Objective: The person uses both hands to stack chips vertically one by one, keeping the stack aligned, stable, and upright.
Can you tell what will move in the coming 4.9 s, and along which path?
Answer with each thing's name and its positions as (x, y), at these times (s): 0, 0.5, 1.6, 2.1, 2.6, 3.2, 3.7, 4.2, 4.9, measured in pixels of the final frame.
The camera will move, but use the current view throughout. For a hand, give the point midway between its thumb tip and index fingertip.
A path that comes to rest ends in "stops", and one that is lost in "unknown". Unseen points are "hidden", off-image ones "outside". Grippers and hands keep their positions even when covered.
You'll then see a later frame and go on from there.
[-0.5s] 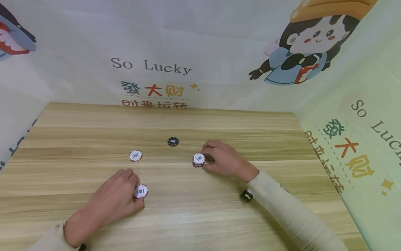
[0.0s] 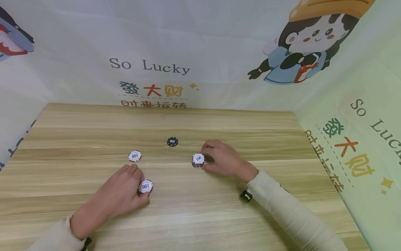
white poker chip with red edge marks: (146, 186) (153, 178) (176, 166) (184, 162) (192, 158) (198, 157) stops
left hand: (143, 184) (150, 174) (172, 163) (179, 160) (186, 156) (191, 156) (192, 156) (169, 152) (139, 155)

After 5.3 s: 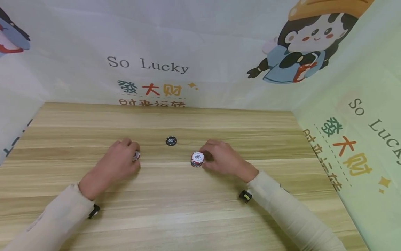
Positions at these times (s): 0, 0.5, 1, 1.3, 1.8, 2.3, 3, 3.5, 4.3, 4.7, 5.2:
white poker chip with red edge marks: (136, 155) (144, 155) (163, 155) (177, 158) (191, 157) (197, 156) stops
left hand: (137, 153) (143, 154) (161, 153) (174, 155) (188, 155) (194, 154) (194, 154) (195, 154) (194, 154) (188, 157) (189, 159)
right hand: (197, 157) (195, 158) (194, 158) (194, 158) (197, 157) (201, 157) (197, 158) (196, 157) (197, 157) (203, 156) (203, 147)

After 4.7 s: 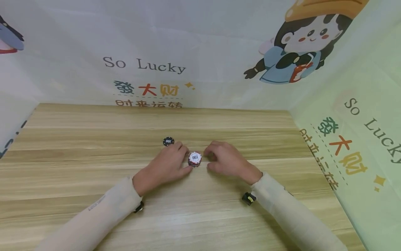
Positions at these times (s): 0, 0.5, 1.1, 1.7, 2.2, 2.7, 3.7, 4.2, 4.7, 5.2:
black poker chip: (169, 142) (169, 142) (169, 142) (169, 142) (169, 142) (167, 141) (167, 142) (169, 142) (174, 141) (181, 141)
right hand: (201, 157) (200, 148) (188, 137) (175, 137) (167, 140) (164, 142) (166, 143) (168, 141) (173, 140) (179, 140)

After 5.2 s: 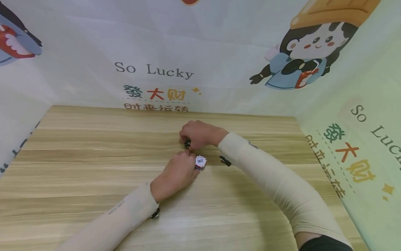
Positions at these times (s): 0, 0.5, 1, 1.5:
black poker chip: (187, 144) (195, 145) (200, 151) (202, 157)
right hand: (185, 143) (190, 145) (195, 151) (195, 156)

